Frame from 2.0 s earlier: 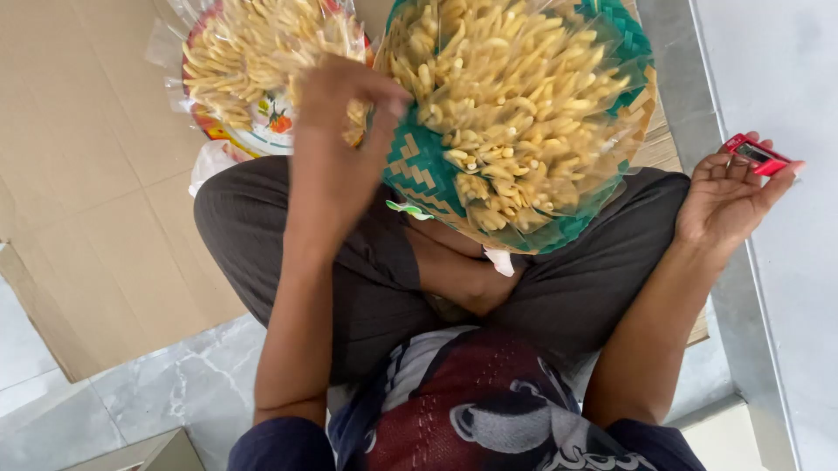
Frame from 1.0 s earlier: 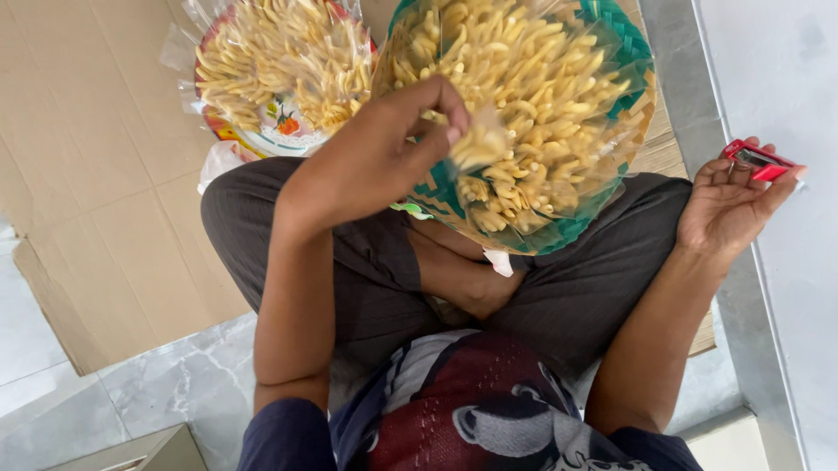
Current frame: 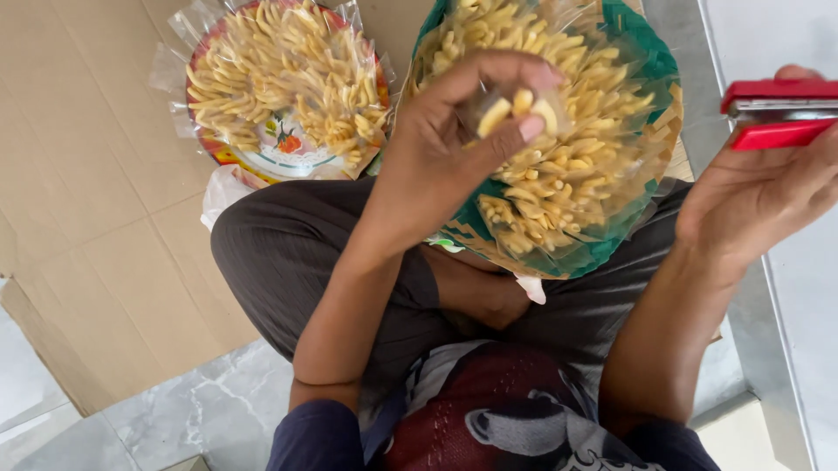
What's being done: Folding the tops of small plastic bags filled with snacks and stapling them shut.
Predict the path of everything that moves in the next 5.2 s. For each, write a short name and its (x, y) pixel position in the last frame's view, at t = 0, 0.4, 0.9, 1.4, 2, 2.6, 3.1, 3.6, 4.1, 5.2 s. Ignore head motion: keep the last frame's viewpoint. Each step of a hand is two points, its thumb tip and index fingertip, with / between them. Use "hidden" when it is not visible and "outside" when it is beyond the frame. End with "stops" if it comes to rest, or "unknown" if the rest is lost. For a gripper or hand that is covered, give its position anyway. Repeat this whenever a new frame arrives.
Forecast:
red stapler: (786, 114) (727, 162) (724, 178) (707, 189) (681, 200) (677, 179) (711, 165) (727, 169) (690, 185) (682, 187)
small clear snack bag: (517, 113) (536, 159) (541, 180) (550, 185) (544, 195) (544, 186) (554, 178) (561, 185) (545, 195) (557, 196)
left hand: (539, 123)/(546, 85) (562, 174)/(560, 113) (563, 187)/(594, 167) (563, 194)/(585, 170) (589, 214)/(595, 156) (584, 204)/(591, 147) (573, 184)/(590, 172) (571, 191)/(598, 171) (572, 212)/(579, 191) (578, 212)/(586, 166)
right hand: outside (693, 234)/(805, 121) (681, 238)/(801, 135) (667, 235)/(747, 148) (619, 227)/(695, 159) (627, 207)/(657, 161) (686, 189)/(740, 123) (717, 224)/(787, 134) (648, 229)/(693, 152) (655, 224)/(712, 148)

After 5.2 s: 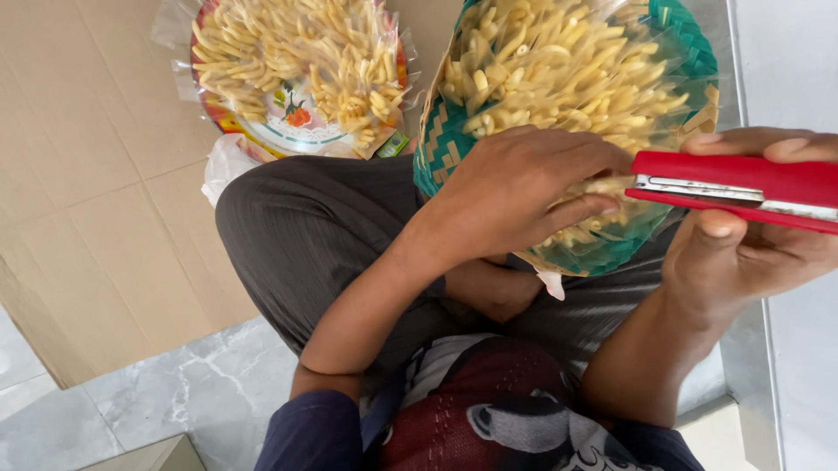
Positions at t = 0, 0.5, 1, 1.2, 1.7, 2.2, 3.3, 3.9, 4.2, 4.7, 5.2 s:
red stapler: (744, 190) (775, 184) (788, 181) (792, 180) (791, 178) (785, 177) (791, 175) (797, 178) stops
small clear snack bag: (596, 191) (578, 140) (231, 20) (241, 45) (222, 41) (272, 46) hidden hidden hidden hidden hidden
small clear snack bag: hidden hidden hidden hidden hidden (509, 205) (509, 205) (508, 206) (501, 211) (616, 125) (536, 111)
left hand: (617, 209)/(631, 162) (578, 152)/(589, 124) (236, 37)/(228, 17) (236, 76)/(241, 56) (245, 84)/(223, 58) (255, 83)/(274, 62) (309, 25)/(310, 9) (523, 261)/(530, 232) (515, 248)/(543, 208) (694, 128)/(690, 120) (623, 131)/(617, 37)

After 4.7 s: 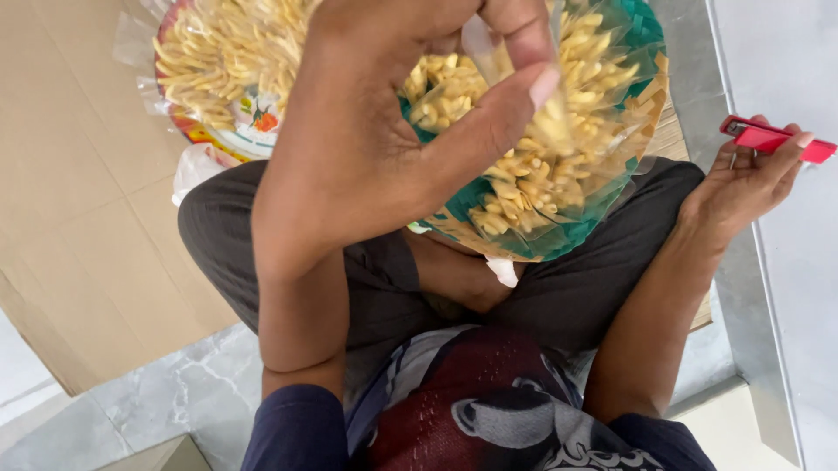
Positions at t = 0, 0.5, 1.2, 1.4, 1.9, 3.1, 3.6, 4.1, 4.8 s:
red stapler: (778, 139) (775, 140) (665, 161) (610, 147) (617, 139) (680, 131) (724, 129) (695, 128) (666, 142)
small clear snack bag: (537, 98) (472, 92) (493, 160) (502, 160) (530, 157) (539, 139) (565, 163) (559, 183) (525, 184)
left hand: (532, 90)/(517, 83) (515, 102)/(478, 4) (533, 182)/(514, 119) (529, 188)/(508, 113) (486, 134)/(486, 138) (530, 159)/(539, 135) (539, 183)/(544, 160) (531, 196)/(554, 179) (558, 218)/(567, 128)
right hand: (806, 141)/(788, 128) (801, 141)/(787, 132) (597, 172)/(608, 133) (533, 143)/(551, 143) (559, 128)/(573, 128) (768, 102)/(684, 97) (750, 165)/(802, 43) (675, 164)/(714, 80) (597, 174)/(655, 116)

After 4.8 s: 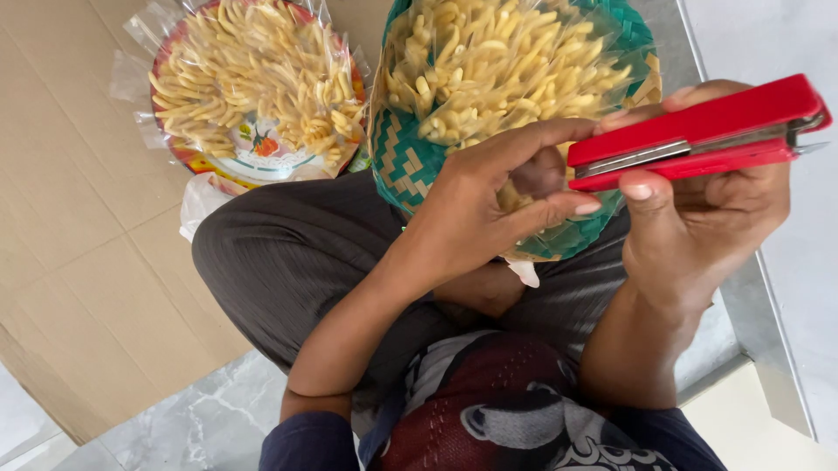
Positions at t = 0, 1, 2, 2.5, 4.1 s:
red stapler: (698, 135) (689, 130) (686, 136) (661, 149) hidden
small clear snack bag: (537, 186) (533, 187) (531, 198) (524, 202) (207, 63)
left hand: (590, 215)/(592, 128) (563, 197)/(565, 160) (561, 196)/(567, 186) (573, 222)/(564, 146) (177, 35)/(183, 69)
right hand: (635, 169)/(680, 111) (635, 160)/(675, 115) (634, 169)/(681, 100) (608, 180)/(649, 122) unknown

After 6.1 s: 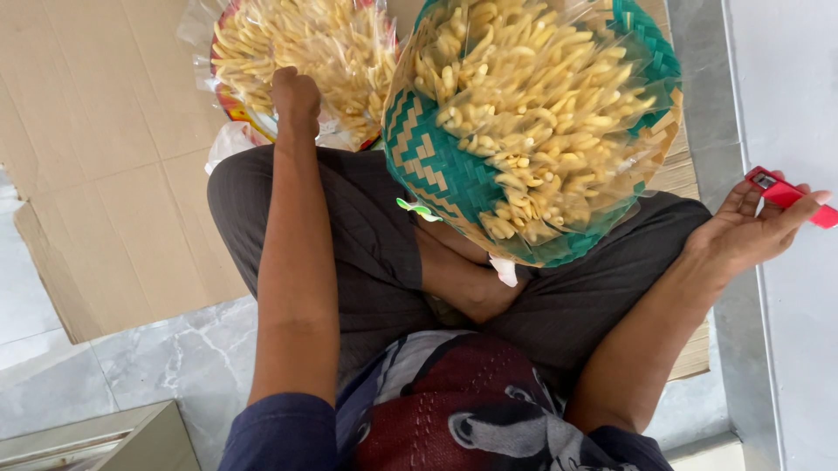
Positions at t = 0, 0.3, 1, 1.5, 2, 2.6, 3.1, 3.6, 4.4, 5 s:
red stapler: (792, 196) (791, 193) (788, 189) (787, 190) (787, 189) (812, 177) (705, 173) (689, 148) (638, 177) (655, 164)
small clear snack bag: hidden hidden hidden (514, 183) (505, 91) (534, 72) (534, 145) (525, 149) (508, 162) (513, 171)
left hand: (301, 84)/(289, 66) (290, 79)/(259, 49) (494, 201)/(519, 174) (493, 184)/(503, 196) (478, 1)/(472, 12) (529, 78)/(532, 19) (522, 142)/(536, 121) (527, 148)/(537, 127) (541, 177)/(555, 135) (548, 194)/(547, 151)
right hand: (823, 199)/(799, 187) (819, 194)/(794, 181) (812, 189)/(788, 179) (810, 189)/(786, 180) (810, 188)/(789, 180) (834, 180)/(835, 161) (660, 230)/(792, 126) (628, 175)/(712, 108) (555, 186)/(640, 133) (593, 178)/(653, 134)

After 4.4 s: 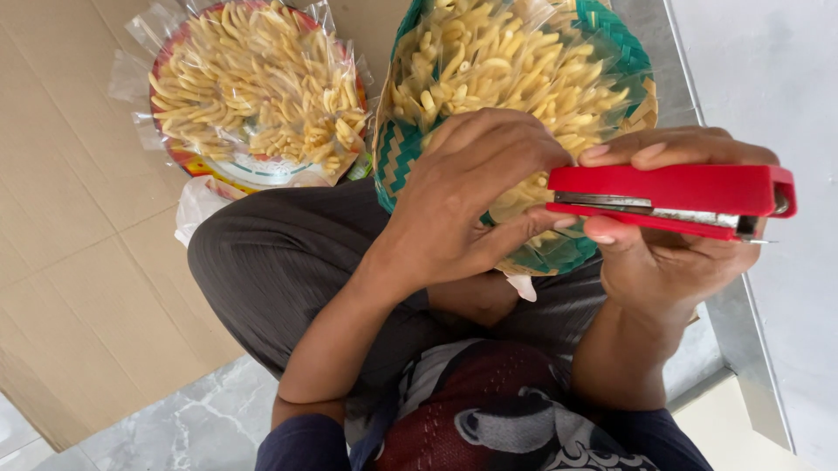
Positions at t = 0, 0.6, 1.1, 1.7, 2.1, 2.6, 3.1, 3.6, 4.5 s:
red stapler: (670, 200) (685, 184) (714, 168) (687, 183) (670, 184) (649, 206) (690, 183) (779, 142) (754, 168)
small clear snack bag: (526, 199) (527, 202) (547, 206) (528, 212) (522, 203) (520, 217) (545, 207) (475, 101) (208, 92)
left hand: (568, 213)/(569, 163) (569, 221)/(560, 178) (537, 196)/(545, 188) (551, 211)/(550, 199) (562, 230)/(556, 155) (560, 222)/(555, 172) (538, 229)/(549, 196) (453, 131)/(449, 97) (212, 106)/(200, 103)
right hand: (584, 220)/(661, 153) (625, 209)/(671, 150) (685, 197)/(736, 130) (637, 218)/(701, 137) (604, 216)/(658, 146) (569, 218)/(641, 164) (655, 206)/(709, 141) outside/(826, 137) (785, 170)/(768, 154)

